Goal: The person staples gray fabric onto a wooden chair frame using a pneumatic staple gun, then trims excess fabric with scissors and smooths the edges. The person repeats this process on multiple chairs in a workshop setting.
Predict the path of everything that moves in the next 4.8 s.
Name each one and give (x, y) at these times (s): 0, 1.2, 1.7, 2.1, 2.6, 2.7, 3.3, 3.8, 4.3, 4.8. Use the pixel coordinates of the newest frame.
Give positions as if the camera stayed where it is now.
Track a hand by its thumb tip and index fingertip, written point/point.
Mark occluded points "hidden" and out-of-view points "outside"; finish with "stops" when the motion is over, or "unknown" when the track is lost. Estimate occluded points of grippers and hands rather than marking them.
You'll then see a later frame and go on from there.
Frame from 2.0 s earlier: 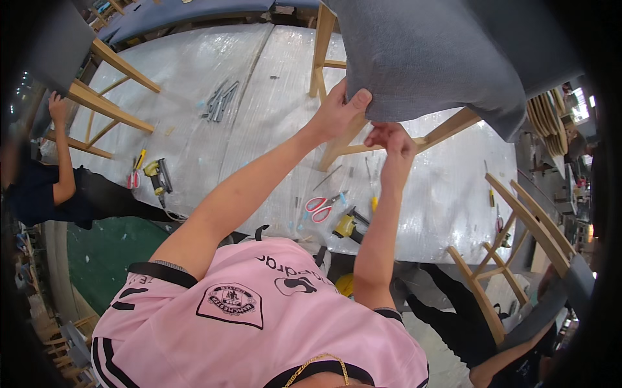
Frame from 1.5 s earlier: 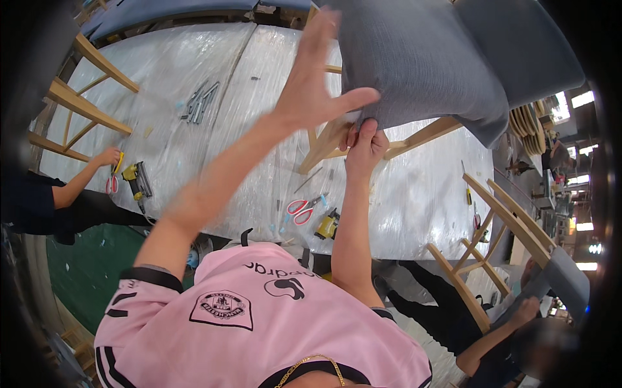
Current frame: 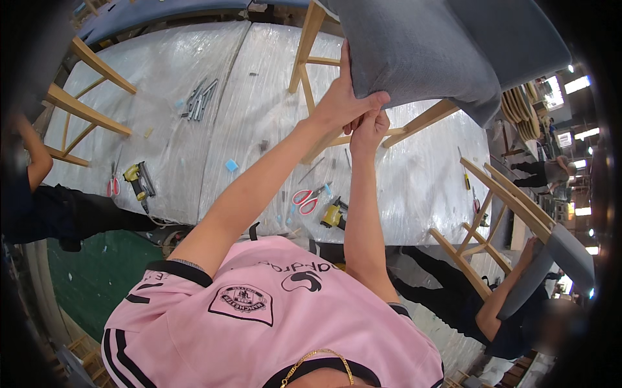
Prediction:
wooden chair with gray upholstery: (413, 58) (412, 46) (422, 61) (421, 52) (424, 50) (418, 48) (405, 38) (422, 46) (415, 41) (429, 51)
yellow pneumatic staple gun: (334, 215) (339, 210) (348, 194) (410, 140) (414, 134) (410, 131) (318, 107) (333, 92) (360, 198) (345, 214)
left hand: (384, 91)/(340, 42) (380, 85)/(346, 39) (382, 93)/(349, 46) (382, 87)/(353, 44) (381, 89)/(348, 43) (379, 86)/(346, 40) (372, 85)/(351, 48) (355, 82)/(344, 47) (355, 78)/(339, 34) (400, 77)/(424, 52)
right hand: (377, 103)/(358, 116) (330, 222)/(341, 202) (337, 201)/(350, 172) (395, 128)/(403, 122) (396, 126)/(398, 122) (391, 121)/(396, 118) (303, 111)/(369, 76) (299, 99)/(360, 68) (339, 199)/(378, 177) (326, 218)/(356, 201)

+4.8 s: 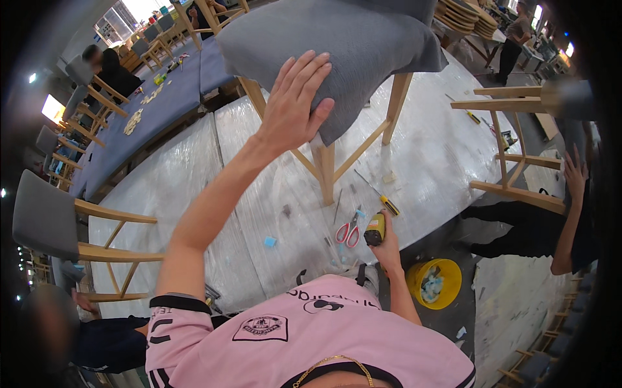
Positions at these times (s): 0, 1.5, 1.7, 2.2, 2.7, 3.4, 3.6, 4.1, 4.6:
wooden chair with gray upholstery: (335, 53) (362, 33) (336, 33) (303, 37) (315, 51) (332, 54) (345, 60) (348, 56) (336, 54)
yellow pneumatic staple gun: (375, 230) (420, 209) stops
left hand: (328, 99)/(327, 64) (355, 68)/(358, 49) (339, 45)/(341, 31) (252, 26)/(249, 17) (256, 62)/(257, 46) (264, 85)/(247, 71) (306, 112)/(276, 88) (326, 150)/(292, 116) (299, 143)/(300, 139)
right hand: (367, 240)/(382, 210) (389, 113)/(394, 97) (379, 66)/(381, 54) (358, 74)/(362, 66) (366, 105)/(370, 92) (390, 87)/(394, 83) (401, 103)/(411, 94) (327, 145)/(319, 148) (332, 147)/(329, 156)

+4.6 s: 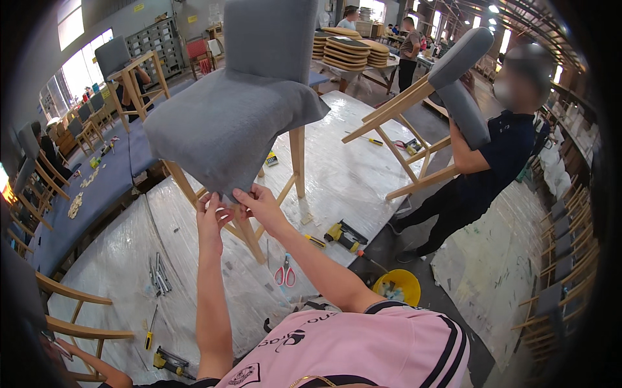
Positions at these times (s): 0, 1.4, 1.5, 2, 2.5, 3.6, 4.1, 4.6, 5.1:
wooden chair with gray upholstery: (231, 121) (250, 97) (255, 91) (242, 101) (229, 120) (215, 138) (219, 142) (235, 124) (215, 167)
red and white scissors: (286, 273) (286, 273) (286, 273) (286, 267) (301, 266) (222, 214) (224, 220) (231, 220) (250, 196)
left hand: (213, 194)/(215, 193) (235, 182)/(190, 161) (227, 176)/(188, 156) (187, 183)/(146, 167) (172, 193)/(156, 191) (195, 196)/(167, 184) (195, 198)/(165, 188) (191, 200)/(166, 190) (210, 212)/(212, 206)
right hand: (236, 190)/(237, 199) (288, 260)/(292, 257) (292, 268)/(295, 263) (280, 282)/(282, 275) (297, 270)/(302, 267) (215, 232)/(219, 206) (213, 233)/(219, 212) (216, 229)/(221, 218) (243, 211)/(241, 197)

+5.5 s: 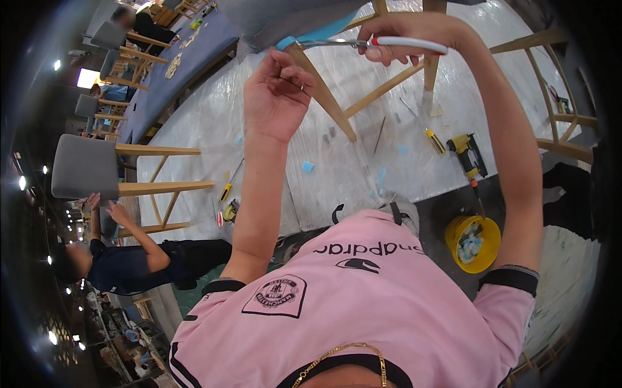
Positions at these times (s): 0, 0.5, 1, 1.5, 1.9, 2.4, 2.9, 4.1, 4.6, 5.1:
red and white scissors: (374, 42) (365, 31) (378, 29) (356, 28) (352, 29) (367, 74) (443, 187) (354, 60) (342, 49) (345, 44)
small blue foam scrap: (286, 44) (288, 48) (291, 51) (289, 55) (289, 56) (328, 82) (446, 162) hidden hidden hidden
left hand: (268, 52)/(274, 54) (283, 54)/(294, 53) (295, 56)/(302, 59) (298, 55)/(306, 63) (302, 57)/(308, 65) (332, 84)/(339, 91) (331, 104)/(345, 103) (279, 64)/(292, 66) (281, 62)/(294, 63) (284, 62)/(299, 62)
right hand: (361, 65)/(370, 50) (363, 53)/(363, 44) (380, 53)/(367, 33) (359, 53)/(353, 31) (355, 54)/(349, 33) (359, 94)/(356, 64) (438, 179)/(444, 170) (343, 86)/(357, 58) (337, 74)/(349, 40) (340, 78)/(352, 40)

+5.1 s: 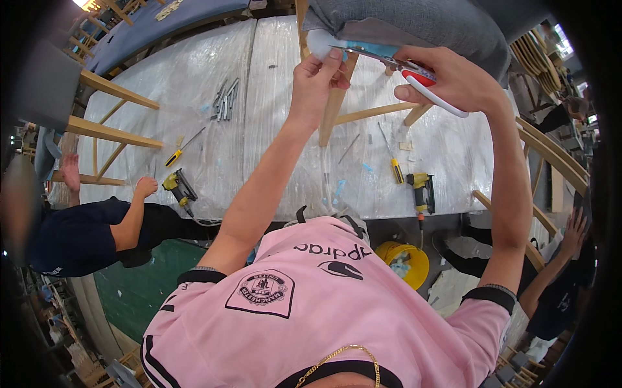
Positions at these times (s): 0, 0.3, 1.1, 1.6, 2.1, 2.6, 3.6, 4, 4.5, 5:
wooden chair with gray upholstery: (408, 21) (408, 21) (408, 21) (415, 12) (436, 21) (424, 24) (466, 3) (460, 23) (460, 30) (462, 8)
red and white scissors: (406, 71) (408, 72) (405, 68) (430, 203) (430, 196) (406, 232) (428, 224) (486, 212) (528, 172) (534, 146)
left hand: (337, 53)/(344, 60) (337, 52)/(344, 63) (336, 54)/(343, 61) (293, 46)/(295, 37) (341, 87)/(325, 73) (397, 108)/(379, 87) (495, 43)/(473, 32) (490, 32)/(474, 23) (474, 0)/(494, 35) (489, 61)/(472, 43)
right hand: (392, 97)/(403, 68) (397, 99)/(406, 69) (393, 90)/(398, 66) (423, 195)/(418, 189) (426, 196)/(423, 189) (402, 225)/(402, 219) (423, 217)/(424, 211) (473, 206)/(481, 194) (513, 166)/(519, 150) (530, 150)/(520, 144)

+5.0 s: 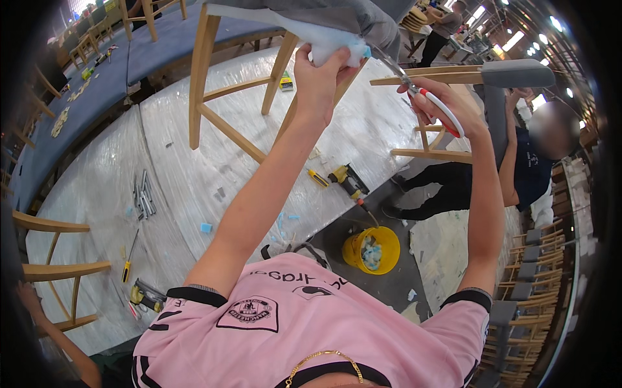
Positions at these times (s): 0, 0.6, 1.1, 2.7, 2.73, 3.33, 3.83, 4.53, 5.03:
wooden chair with gray upholstery: (316, 17) (316, 17) (316, 17) (301, 24) (299, 26) (319, 28) (316, 66) (320, 60) (323, 57)
red and white scissors: (413, 89) (403, 84) (403, 81) (390, 214) (386, 212) (364, 166) (349, 189) (378, 128) (379, 123)
left hand: (345, 49)/(326, 41) (329, 50)/(334, 54) (337, 53)/(343, 57) (339, 103)/(315, 81) (345, 104)/(321, 80) (374, 110)/(368, 83) (403, 47)/(395, 25) (386, 60)/(373, 38) (386, 54)/(372, 35)
right hand: (411, 95)/(402, 95) (398, 89)/(393, 94) (397, 84)/(391, 92) (385, 207)/(380, 206) (382, 205)/(377, 203) (350, 162)/(361, 156) (340, 185)/(345, 170) (371, 117)/(360, 115) (373, 111)/(362, 112)

